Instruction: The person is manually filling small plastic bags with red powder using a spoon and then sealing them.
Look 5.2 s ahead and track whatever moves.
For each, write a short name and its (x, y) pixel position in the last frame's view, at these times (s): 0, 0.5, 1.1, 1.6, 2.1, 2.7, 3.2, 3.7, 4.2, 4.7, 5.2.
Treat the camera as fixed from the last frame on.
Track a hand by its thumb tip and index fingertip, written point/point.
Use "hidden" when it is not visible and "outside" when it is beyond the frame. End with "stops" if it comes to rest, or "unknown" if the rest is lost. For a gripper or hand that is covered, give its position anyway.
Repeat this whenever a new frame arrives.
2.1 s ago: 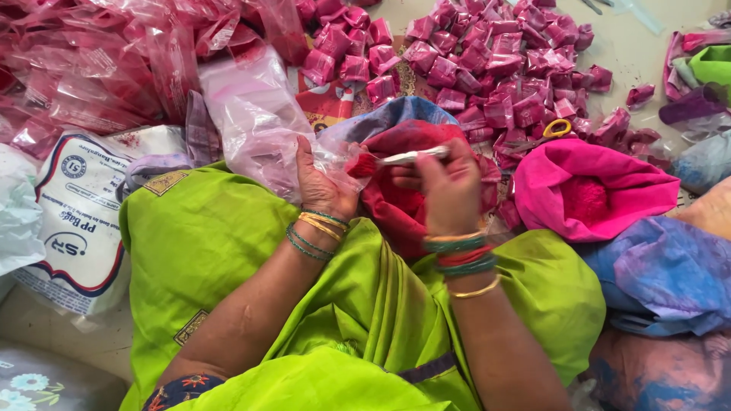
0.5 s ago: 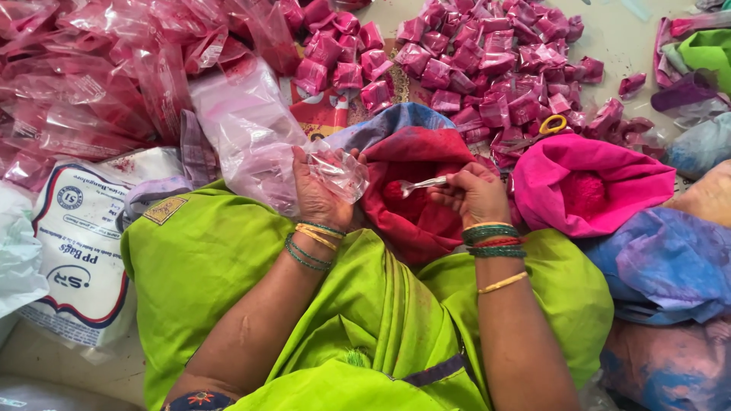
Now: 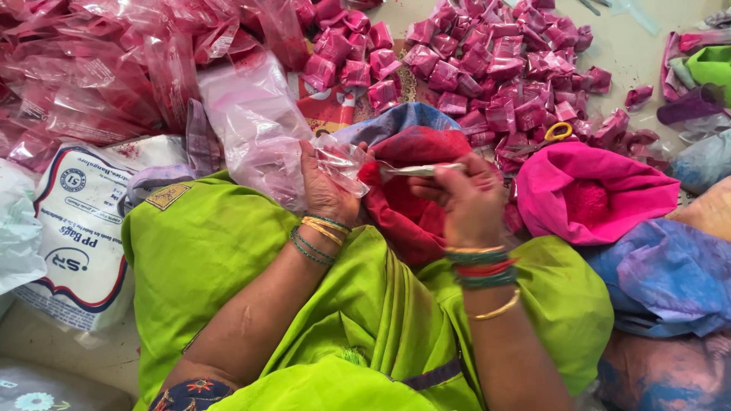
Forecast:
small metal spoon: (409, 170) (439, 168) (420, 188) (429, 182) (418, 176) (392, 185) (414, 180) (417, 180) (430, 182) (432, 178) (435, 172)
right hand: (443, 167)/(444, 169) (461, 176)/(461, 187) (428, 178)/(432, 184) (455, 172)/(462, 175) (456, 167)/(462, 168) (410, 204)/(416, 221) (415, 170)/(420, 177) (436, 172)/(443, 173) (462, 176)/(468, 177) (381, 175)/(381, 183) (460, 175)/(457, 177)

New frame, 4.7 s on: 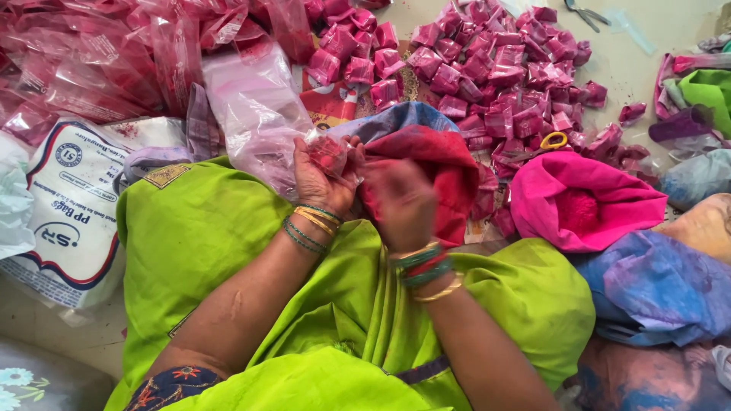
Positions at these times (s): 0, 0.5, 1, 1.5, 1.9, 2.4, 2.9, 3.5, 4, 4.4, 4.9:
small metal spoon: (432, 175) (436, 167) (419, 191) (420, 185) (424, 174) (337, 174) (451, 175) (423, 194) (436, 196) (423, 202) hidden
small clear plastic bag with red powder: (332, 156) (333, 158) (336, 158) (335, 158) (334, 156) (327, 157) (329, 169) (340, 176) (349, 191) (356, 184) (346, 182)
left hand: (294, 138)/(344, 138) (292, 139)/(344, 137) (295, 138)/(346, 137) (294, 137)/(346, 138) (292, 135)/(343, 135) (291, 140)/(346, 136) (295, 155)/(342, 139) (302, 162)/(353, 151) (310, 174)/(361, 169) (316, 173)/(368, 164) (307, 172)/(358, 160)
right hand: (384, 167)/(384, 175) (460, 171)/(458, 173) (422, 180)/(431, 182) (444, 182)/(452, 184) (460, 172)/(463, 168) (343, 203)/(342, 200) (463, 175)/(467, 177) (423, 190)/(428, 193) (462, 195)/(470, 200) (438, 206)/(441, 208) (432, 223)/(437, 215)

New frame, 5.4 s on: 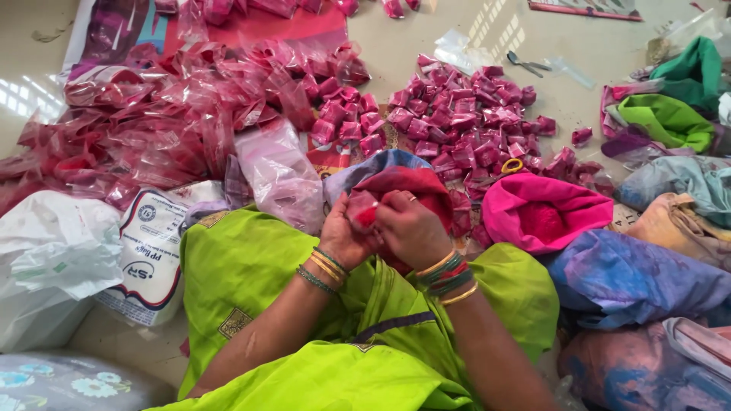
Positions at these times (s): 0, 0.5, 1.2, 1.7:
small clear plastic bag with red powder: (362, 211) (373, 211) (356, 219) (350, 227)
left hand: (344, 193)/(375, 195) (371, 238)/(373, 212) (328, 227)/(330, 225) (330, 232)/(349, 214)
right hand: (380, 224)/(376, 215) (390, 205)/(393, 196) (382, 233)/(380, 219) (372, 237)/(366, 223)

